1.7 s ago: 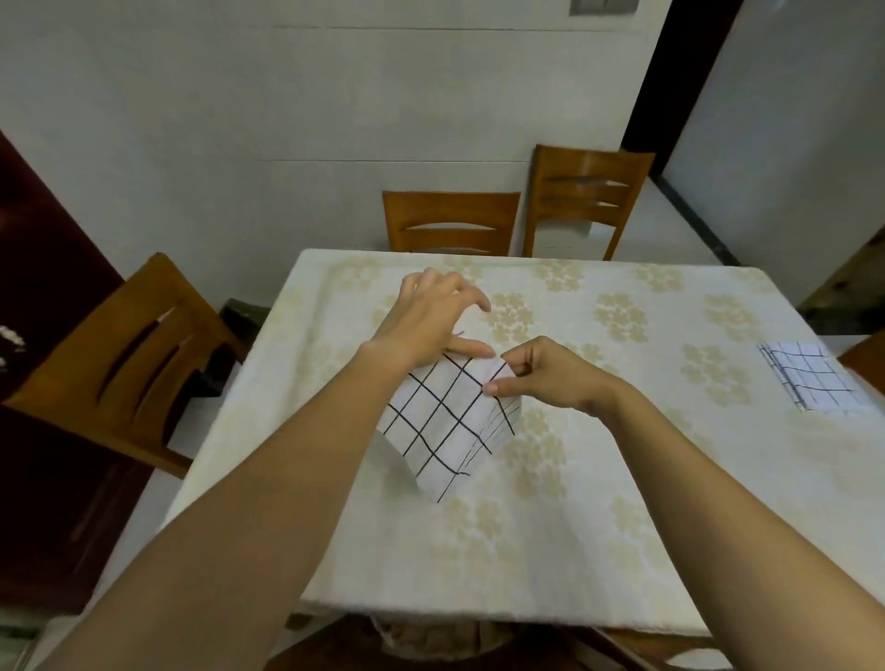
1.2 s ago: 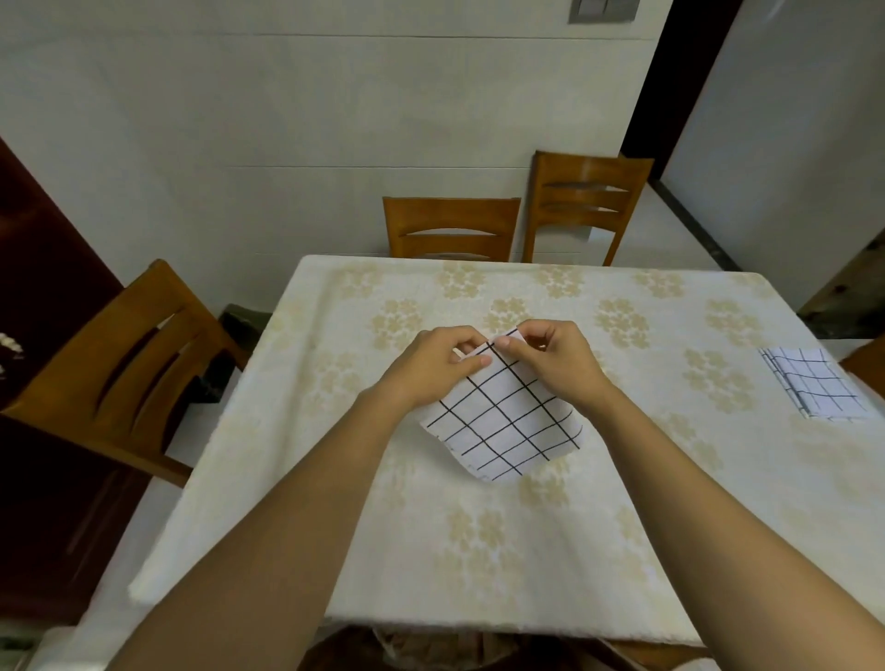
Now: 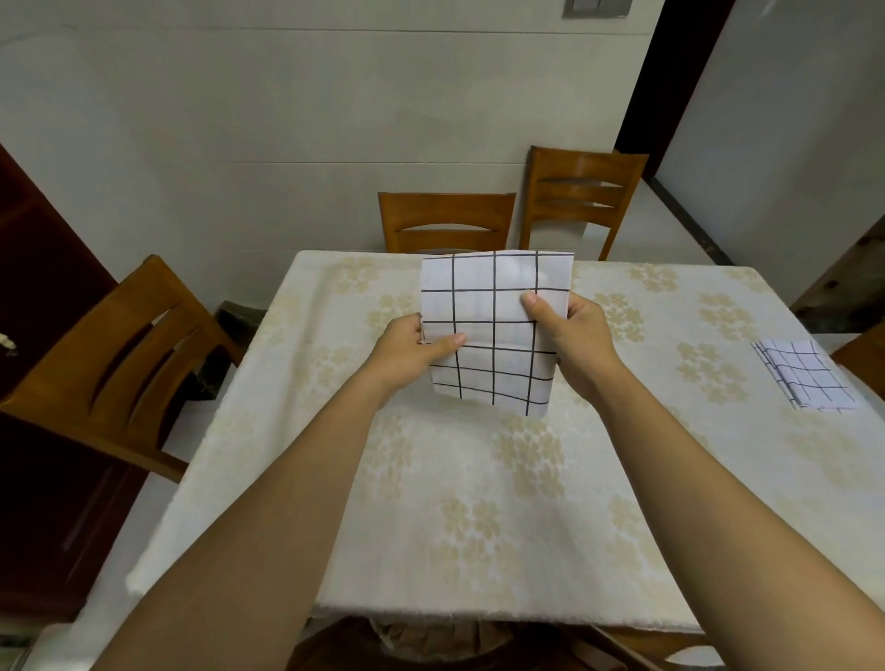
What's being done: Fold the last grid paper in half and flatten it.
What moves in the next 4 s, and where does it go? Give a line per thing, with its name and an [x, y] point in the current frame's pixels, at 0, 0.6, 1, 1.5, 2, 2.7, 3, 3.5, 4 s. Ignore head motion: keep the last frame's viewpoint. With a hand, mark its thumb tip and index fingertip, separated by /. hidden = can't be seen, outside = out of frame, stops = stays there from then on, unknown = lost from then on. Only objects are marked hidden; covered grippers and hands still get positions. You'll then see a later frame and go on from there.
white grid-patterned sheet: [495, 329] [498, 329] [485, 348] [480, 352] [480, 360] [481, 339] [474, 365] [477, 373] [470, 382]
left hand: [462, 338]/[455, 319] [471, 324]/[468, 307] [446, 323]/[456, 317] [431, 317]/[446, 314] [446, 333]/[447, 332] [437, 334]/[443, 319] [429, 339]/[443, 330] [432, 312]/[463, 301] [458, 338]/[457, 337]
right hand: [526, 293]/[521, 296] [519, 322]/[522, 307] [543, 326]/[534, 320] [545, 324]/[543, 313] [529, 336]/[526, 333] [543, 333]/[533, 336] [552, 326]/[538, 325] [485, 345]/[490, 352] [504, 360]/[510, 374]

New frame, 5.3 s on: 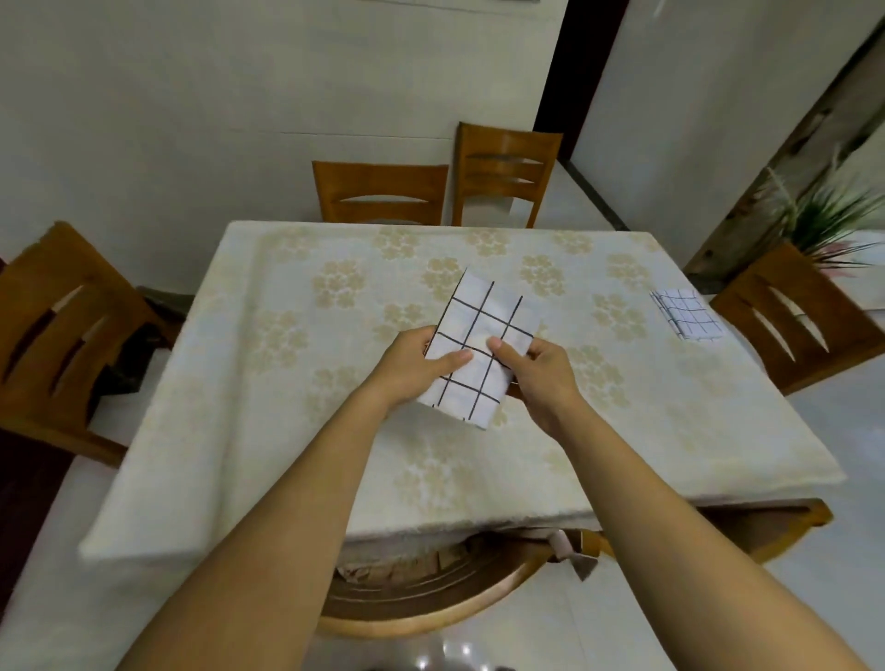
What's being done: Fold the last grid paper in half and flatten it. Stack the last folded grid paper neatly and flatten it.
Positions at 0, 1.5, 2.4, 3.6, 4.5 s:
white grid-patterned sheet: [478, 347] outside [846, 326] [697, 304] [688, 314]
left hand: [467, 354]/[466, 342] [856, 380]/[851, 393] [829, 326]/[822, 337] [712, 316]/[697, 322] [697, 314]/[678, 318]
right hand: [491, 343]/[489, 341] outside [866, 308]/[863, 303] [690, 281]/[678, 284] [692, 306]/[670, 302]

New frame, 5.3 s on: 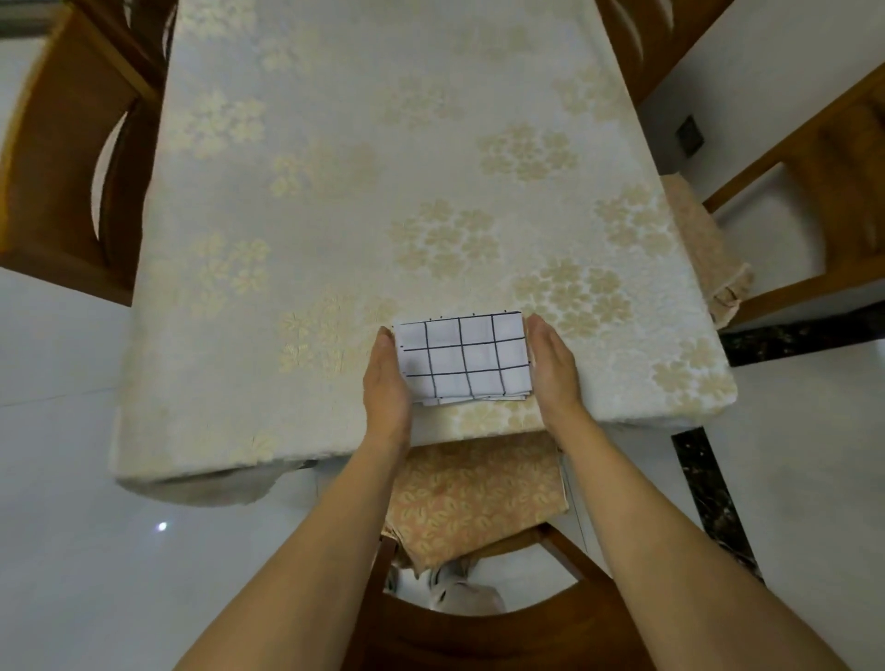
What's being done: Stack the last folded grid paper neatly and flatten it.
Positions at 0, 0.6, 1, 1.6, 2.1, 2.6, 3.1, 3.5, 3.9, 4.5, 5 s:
white grid-patterned sheet: [462, 357] [474, 358] [479, 362] [477, 361] [484, 365] [483, 363] [472, 356] stops
left hand: [385, 337]/[388, 333] [467, 301]/[448, 329] [471, 311]/[461, 333] [478, 313]/[449, 343] [509, 315]/[502, 322] [514, 309]/[503, 322] [389, 300]/[397, 286] [392, 330]/[395, 316] [463, 359]/[459, 321] [451, 353]/[424, 313] [425, 331]/[407, 306]
right hand: [538, 330]/[532, 319] [520, 407]/[505, 413] [515, 399]/[499, 399] [496, 385]/[476, 366] [548, 398]/[527, 391] [552, 385]/[529, 374] [594, 349]/[568, 339] [534, 326]/[530, 312] [463, 345]/[462, 311] [500, 346]/[520, 308] [538, 325]/[537, 305]

